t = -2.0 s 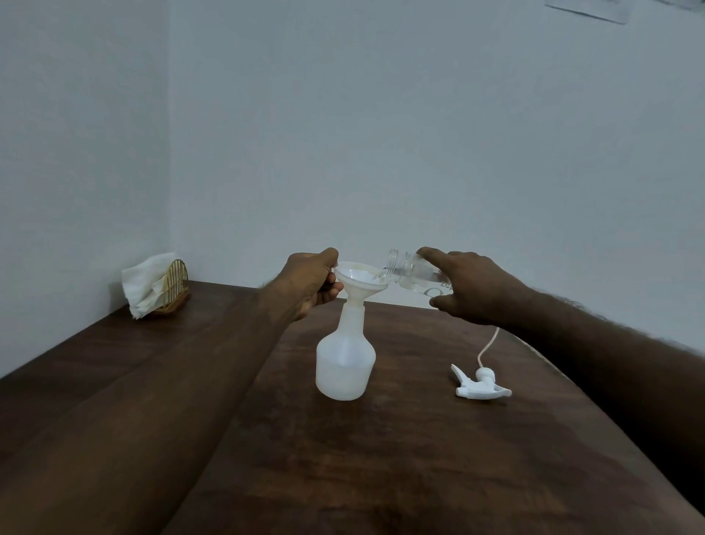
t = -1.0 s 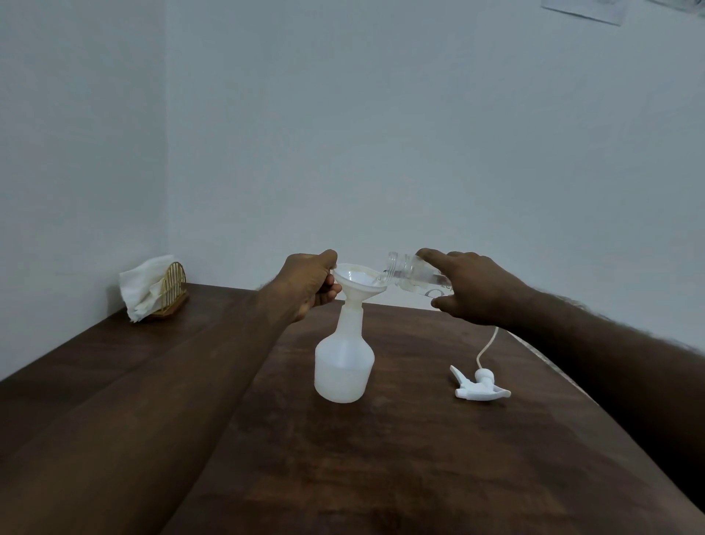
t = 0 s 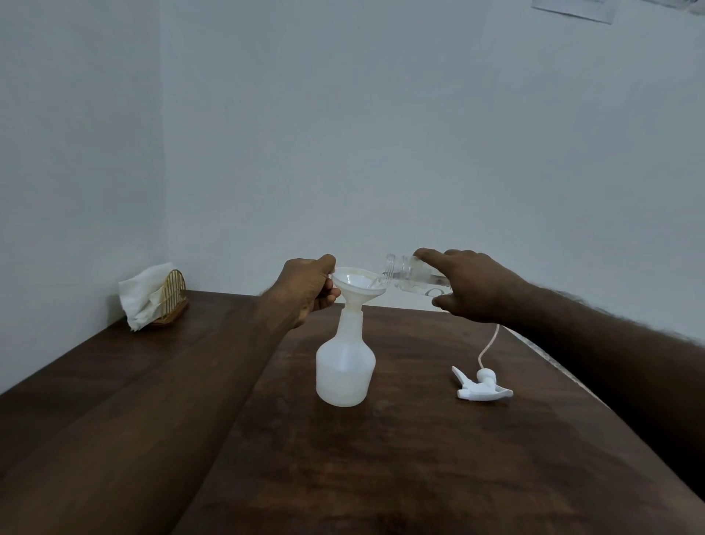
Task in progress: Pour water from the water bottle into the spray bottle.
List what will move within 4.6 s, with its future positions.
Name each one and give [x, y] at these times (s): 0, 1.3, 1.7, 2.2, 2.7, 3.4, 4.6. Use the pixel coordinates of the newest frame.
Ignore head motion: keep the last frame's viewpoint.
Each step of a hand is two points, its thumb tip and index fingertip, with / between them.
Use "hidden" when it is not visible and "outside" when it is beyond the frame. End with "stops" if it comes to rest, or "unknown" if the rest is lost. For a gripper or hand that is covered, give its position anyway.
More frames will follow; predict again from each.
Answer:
clear water bottle with white lettering: [458, 281] [458, 279] [460, 278] [460, 278] [459, 277] [459, 271] [458, 252]
right hand: [432, 289]/[412, 244] [432, 287]/[412, 244] [434, 287]/[413, 244] [433, 286]/[412, 241] [433, 286]/[412, 243] [438, 281]/[411, 243] [440, 267]/[403, 235]

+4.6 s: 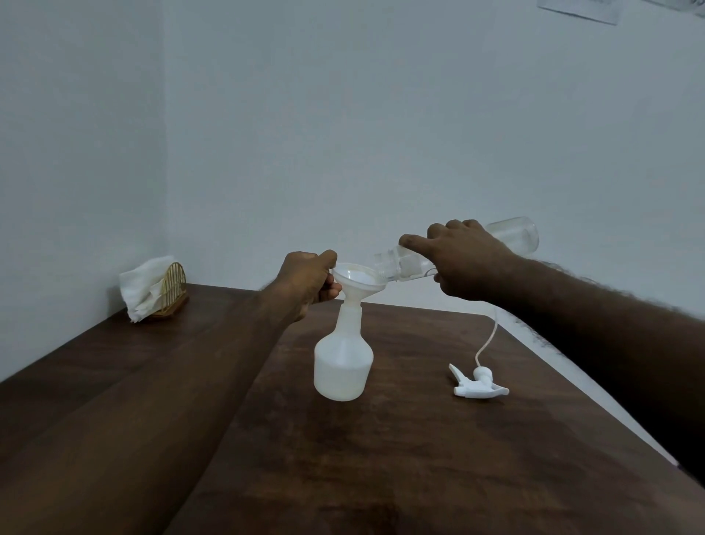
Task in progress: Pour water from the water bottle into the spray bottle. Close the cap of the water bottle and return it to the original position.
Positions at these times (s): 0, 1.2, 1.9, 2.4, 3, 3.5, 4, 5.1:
clear water bottle with white lettering: [457, 252] [431, 214] [429, 225] [432, 218] [433, 229] [438, 223] [442, 254] [271, 339]
white plastic funnel: [358, 281] [354, 282] [353, 284] [353, 284] [354, 282] [353, 283] [353, 284] [347, 293]
left hand: [331, 264]/[333, 272] [327, 267]/[329, 278] [326, 269]/[328, 278] [326, 269]/[328, 279] [328, 268]/[329, 275] [326, 268]/[327, 277] [328, 264]/[329, 278] [257, 363]/[224, 336]
right hand: [439, 266]/[403, 233] [428, 235]/[390, 216] [431, 238]/[401, 226] [429, 234]/[400, 223] [432, 238]/[406, 226] [437, 241]/[411, 224] [429, 270]/[424, 235] [253, 345]/[286, 311]

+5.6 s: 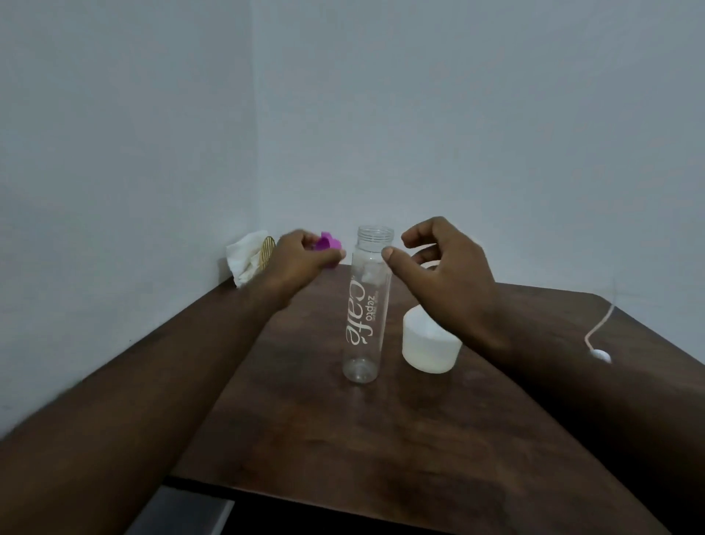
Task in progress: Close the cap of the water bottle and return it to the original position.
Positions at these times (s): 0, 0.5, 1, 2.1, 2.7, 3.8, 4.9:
purple bottle cap: [327, 244] [365, 167] [380, 221] [369, 231] stops
left hand: [344, 253]/[326, 246] [388, 179]/[361, 164] [406, 287]/[377, 256] [396, 281]/[369, 258] stops
right hand: [386, 247]/[403, 240] [363, 151]/[367, 170] [376, 228]/[361, 204] [359, 238]/[348, 207] [363, 200]/[364, 208] [334, 234]/[370, 222] [337, 232]/[385, 233]

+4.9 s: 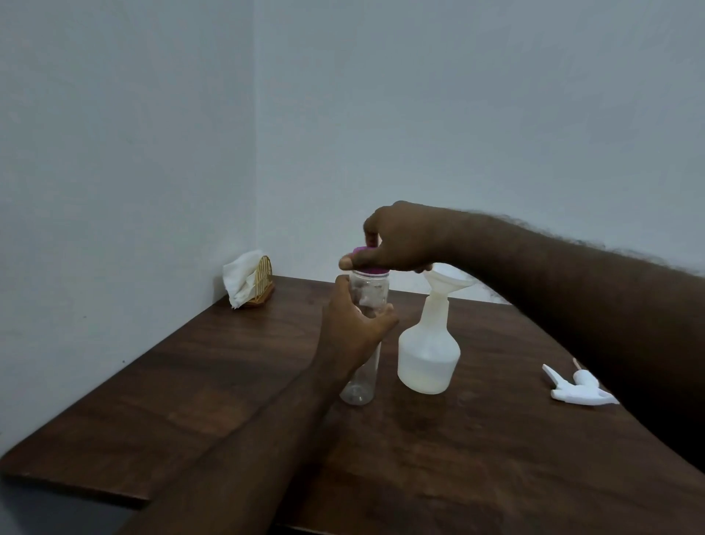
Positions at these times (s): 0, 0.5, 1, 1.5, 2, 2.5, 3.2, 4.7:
clear water bottle with white lettering: [365, 332] [366, 332] [366, 333] [368, 336] [369, 336] [370, 334] [326, 299] [327, 248]
purple bottle cap: [370, 259] [373, 262] [370, 260] [372, 257] [374, 259] [380, 263] [331, 243] [330, 213]
left hand: [392, 304]/[367, 278] [393, 303]/[367, 277] [393, 306]/[370, 281] [398, 322]/[386, 308] [400, 316]/[380, 296] [395, 374]/[361, 321] [335, 359]/[323, 332] [318, 297]/[307, 283]
right hand: [338, 257]/[383, 257] [361, 206]/[383, 227] [348, 258]/[358, 254] [349, 266]/[350, 264] [354, 258]/[362, 246] [345, 305]/[382, 276] [312, 335]/[332, 310] [318, 274]/[334, 269]

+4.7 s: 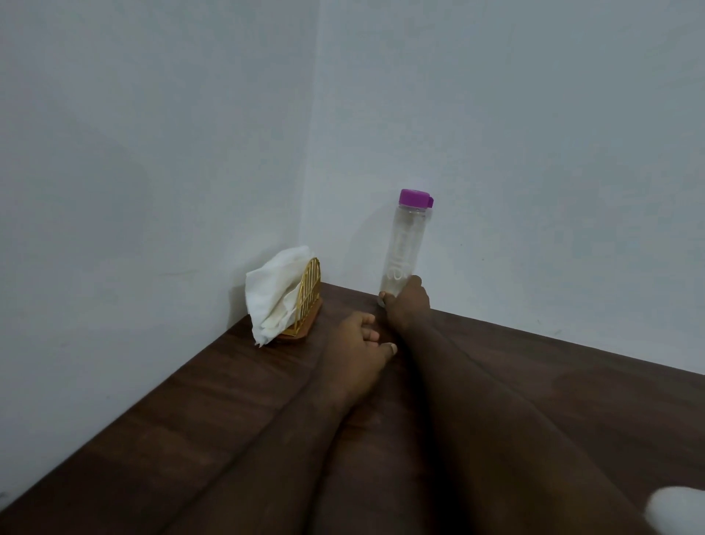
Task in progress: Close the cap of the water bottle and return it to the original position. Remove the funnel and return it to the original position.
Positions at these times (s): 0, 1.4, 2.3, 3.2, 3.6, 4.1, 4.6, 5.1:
clear water bottle with white lettering: [403, 254] [436, 271] stops
purple bottle cap: [415, 199] [451, 204] stops
left hand: [393, 342]/[373, 312] outside/[659, 492] outside/[682, 466] outside/[670, 458] outside/[683, 461] outside/[688, 467] outside/[695, 478] outside/[691, 474]
right hand: [384, 292]/[406, 285] outside outside outside outside outside outside outside

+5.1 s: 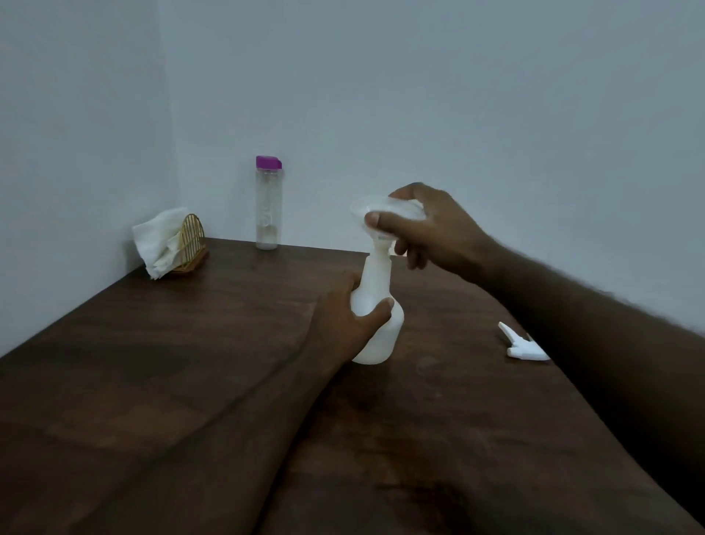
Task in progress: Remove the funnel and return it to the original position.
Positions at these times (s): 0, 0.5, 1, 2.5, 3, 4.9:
white plastic funnel: [387, 218] [391, 209] [385, 219] [409, 218] [387, 224] [295, 243]
left hand: [391, 296]/[370, 277] [390, 297]/[369, 279] [390, 297]/[368, 277] [390, 296]/[364, 272] [320, 248]/[331, 251] [250, 275]/[246, 274]
right hand: [370, 211]/[387, 213] [368, 201]/[392, 210] [370, 203]/[390, 213] [415, 184]/[403, 223] [369, 265]/[387, 171] [289, 251]/[289, 258]

